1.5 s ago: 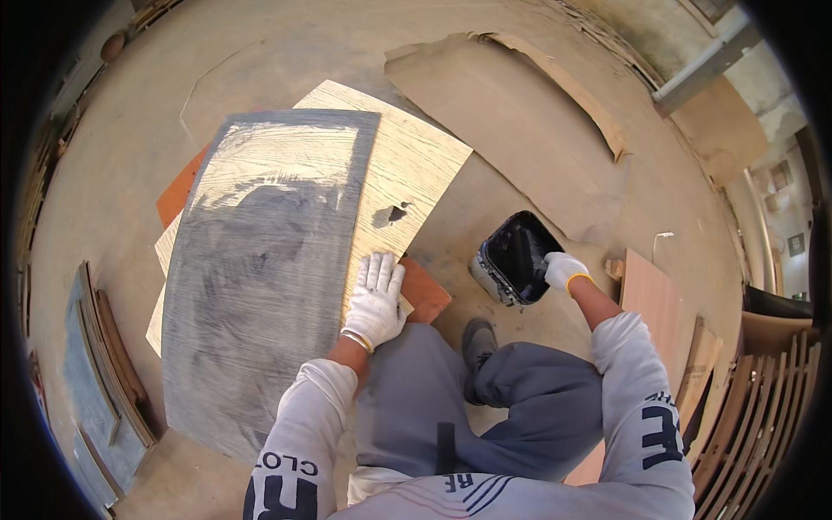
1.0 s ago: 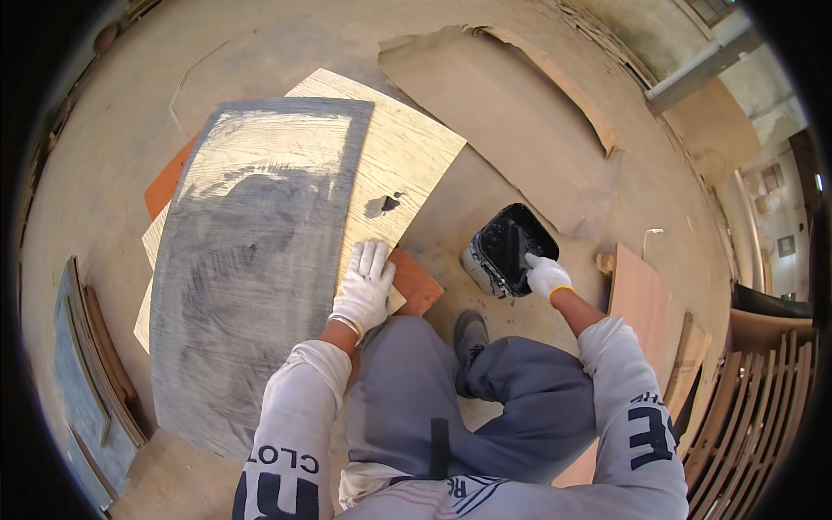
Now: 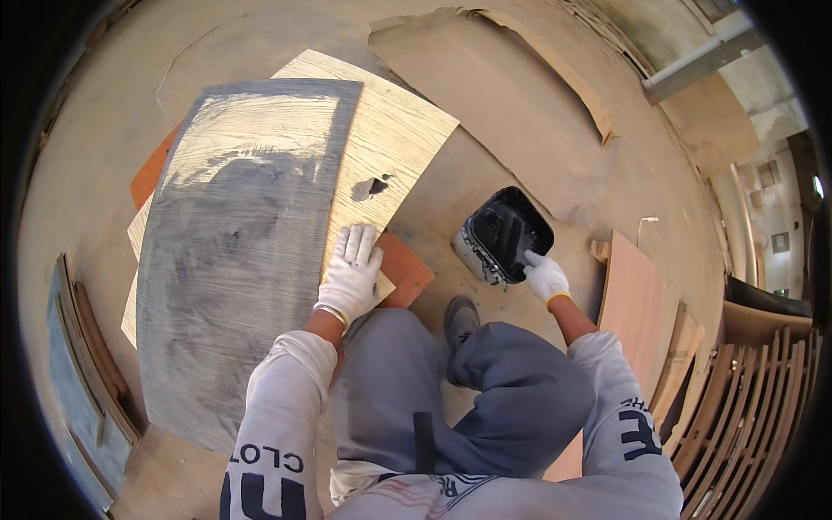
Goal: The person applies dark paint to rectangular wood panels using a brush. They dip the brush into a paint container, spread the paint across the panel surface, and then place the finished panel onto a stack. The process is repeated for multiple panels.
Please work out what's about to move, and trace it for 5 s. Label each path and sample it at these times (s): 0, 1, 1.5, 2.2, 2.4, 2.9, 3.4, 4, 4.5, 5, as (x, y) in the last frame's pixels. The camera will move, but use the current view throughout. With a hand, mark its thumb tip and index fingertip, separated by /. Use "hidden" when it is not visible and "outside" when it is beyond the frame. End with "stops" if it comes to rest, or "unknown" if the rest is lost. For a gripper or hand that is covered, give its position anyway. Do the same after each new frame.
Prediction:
wide blue paint brush: (519, 247) (513, 239) (523, 236) (526, 238) (502, 203) (281, 148) (253, 116) (221, 121) (194, 138) (214, 107)
left hand: (376, 281)/(377, 249) (372, 284)/(375, 253) (376, 281)/(376, 253) (377, 282)/(378, 253) (377, 279)/(377, 254) (385, 285)/(379, 237) (388, 280)/(377, 236) (391, 277)/(378, 234) stops
right hand: (526, 266)/(526, 249) (527, 260)/(526, 248) (546, 260)/(538, 252) (539, 270)/(523, 261) (516, 247)/(503, 238) (311, 169)/(306, 137) (268, 130)/(271, 121) (238, 128)/(235, 124) (210, 135)/(207, 135) (231, 106)/(226, 107)

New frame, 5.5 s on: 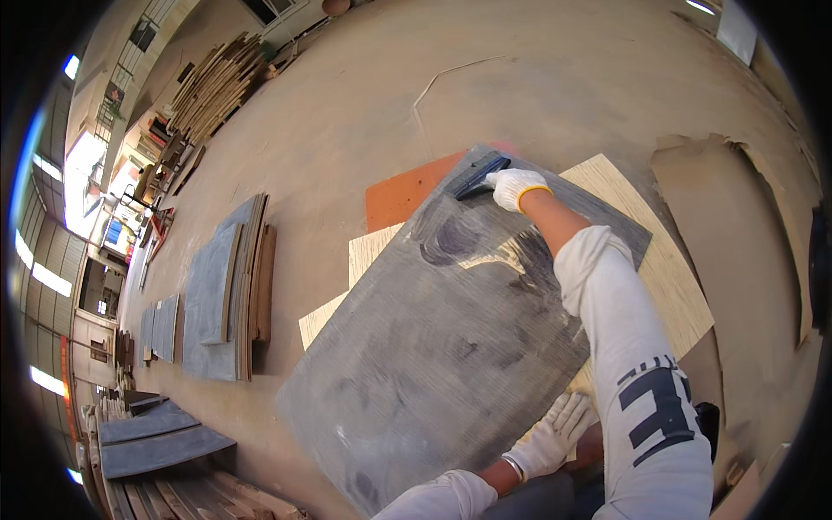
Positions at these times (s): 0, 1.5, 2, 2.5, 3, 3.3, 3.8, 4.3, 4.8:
wide blue paint brush: (481, 179) (509, 206) (501, 185) (531, 227) (558, 250) (553, 242) (565, 289) (611, 267) (620, 299)
left hand: (576, 447)/(588, 409) (570, 449)/(586, 409) (565, 440)/(567, 416) (565, 456)/(566, 425) (571, 453)/(568, 422) (565, 452)/(570, 417) (560, 453)/(577, 406) (567, 446)/(584, 405) (569, 446)/(586, 405)
right hand: (499, 189)/(488, 183) (525, 211)/(522, 208) (476, 195)/(487, 185) (508, 238)/(512, 232) (539, 273)/(544, 257) (531, 268)/(542, 247) (556, 318)/(561, 295) (643, 287)/(628, 273) (649, 320)/(637, 302)

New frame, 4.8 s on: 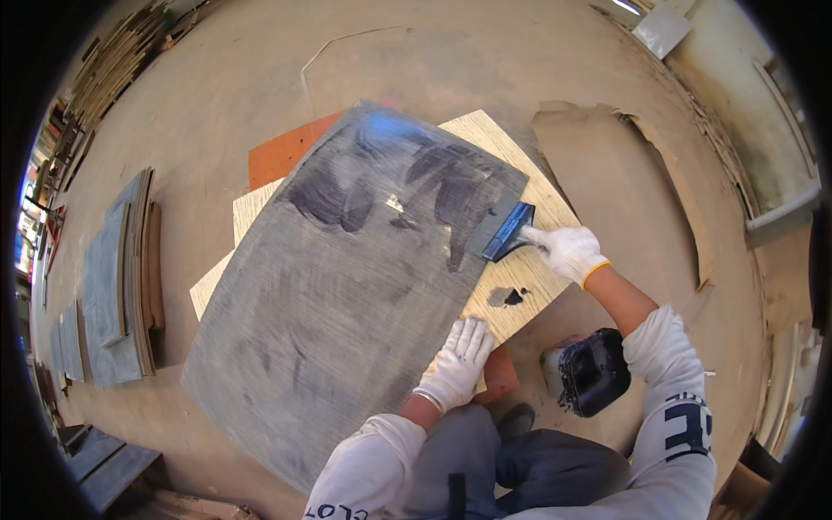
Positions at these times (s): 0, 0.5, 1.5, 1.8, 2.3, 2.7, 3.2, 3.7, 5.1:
wide blue paint brush: (507, 231) (448, 262) (409, 187) (469, 261) (424, 181) (345, 148) (355, 118) (344, 152) (344, 395)
left hand: (479, 377)/(488, 334) (476, 379)/(483, 336) (485, 373)/(491, 330) (484, 373)/(491, 331) (484, 372)/(490, 331) (486, 372)/(490, 335) (488, 378)/(491, 337) (491, 378)/(494, 334) (454, 484)/(458, 464)
right hand: (539, 249)/(524, 235) (487, 278)/(472, 269) (439, 200)/(428, 192) (514, 267)/(496, 255) (459, 193)/(451, 181) (384, 152)/(376, 143) (389, 114)/(386, 112) (391, 149)/(379, 145) (408, 404)/(392, 381)

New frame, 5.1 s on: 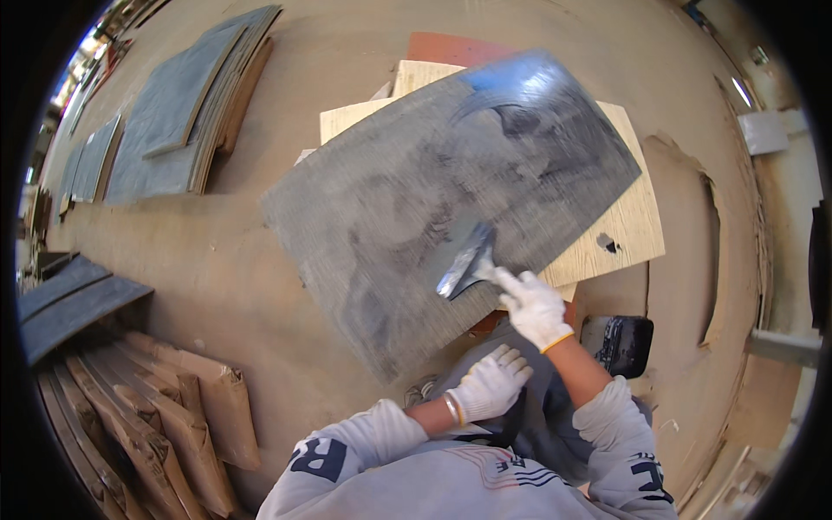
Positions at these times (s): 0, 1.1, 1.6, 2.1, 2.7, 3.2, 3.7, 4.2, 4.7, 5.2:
wide blue paint brush: (469, 263) (648, 337) (622, 341) (624, 354) stops
gray-painted rectangular wood panel: (449, 195) (448, 175) (426, 175) (443, 176) (418, 235) (417, 246) (420, 259) (360, 371) (194, 381) outside
left hand: (515, 389)/(527, 369) (361, 369)/(338, 346) (314, 342)/(328, 331) (320, 349)/(333, 354) (297, 425)/(319, 412) (300, 425)/(319, 423) (497, 413)/(493, 416) outside unknown
right hand: (505, 297)/(499, 271) (634, 370)/(643, 356) (614, 354)/(612, 351) (555, 264)/(531, 257) (551, 259)/(532, 257) (564, 265)/(552, 255) (562, 295)/(544, 288) (495, 301)/(456, 279) (333, 345)/(325, 341) (256, 466)/(223, 410)

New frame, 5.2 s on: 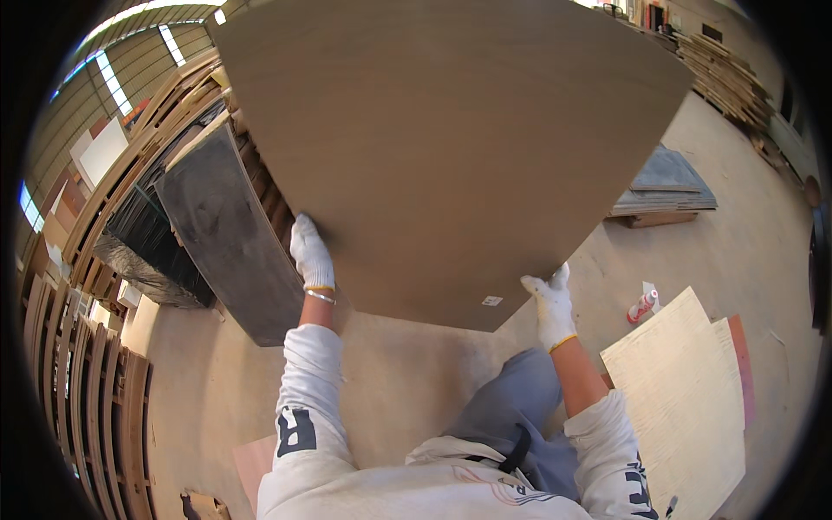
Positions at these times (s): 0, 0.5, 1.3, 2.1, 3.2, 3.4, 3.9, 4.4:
gray-painted rectangular wood panel: (442, 149) (370, 171) (375, 165) (433, 162) stops
left hand: (300, 215)/(311, 212) (274, 251)/(282, 252) (302, 243)/(307, 250) (543, 307)/(546, 287) (609, 398)/(627, 385) (610, 394)/(626, 382) (616, 384)/(625, 378) (615, 382)/(624, 376)
right hand: (526, 278)/(556, 254) (451, 261)/(486, 236) (450, 249)/(482, 224) (615, 483)/(629, 486) outside (614, 505)/(622, 500) outside outside

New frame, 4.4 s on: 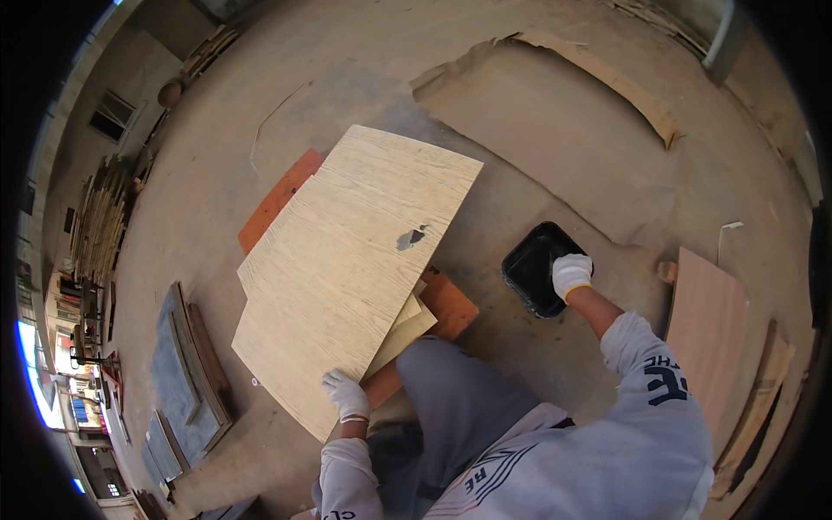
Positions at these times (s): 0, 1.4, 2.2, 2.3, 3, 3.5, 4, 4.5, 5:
wide blue paint brush: (553, 263) (554, 263) (561, 263) (565, 264) (483, 206) (314, 299) (356, 271) (314, 369) (307, 323)
left hand: (342, 381)/(332, 375) (346, 380)/(332, 371) (347, 381)/(332, 372) (347, 381)/(334, 372) (361, 388)/(346, 372) (333, 449)/(308, 426) (347, 445)/(339, 444) (337, 437)/(333, 432) (337, 434)/(333, 430)
right hand: (564, 277)/(563, 277) (568, 275)/(568, 275) (593, 278)/(584, 286) (596, 282)/(582, 289) (534, 236)/(520, 250) (351, 306)/(342, 289) (391, 267)/(377, 255) (340, 343)/(327, 344) (331, 310)/(323, 302)

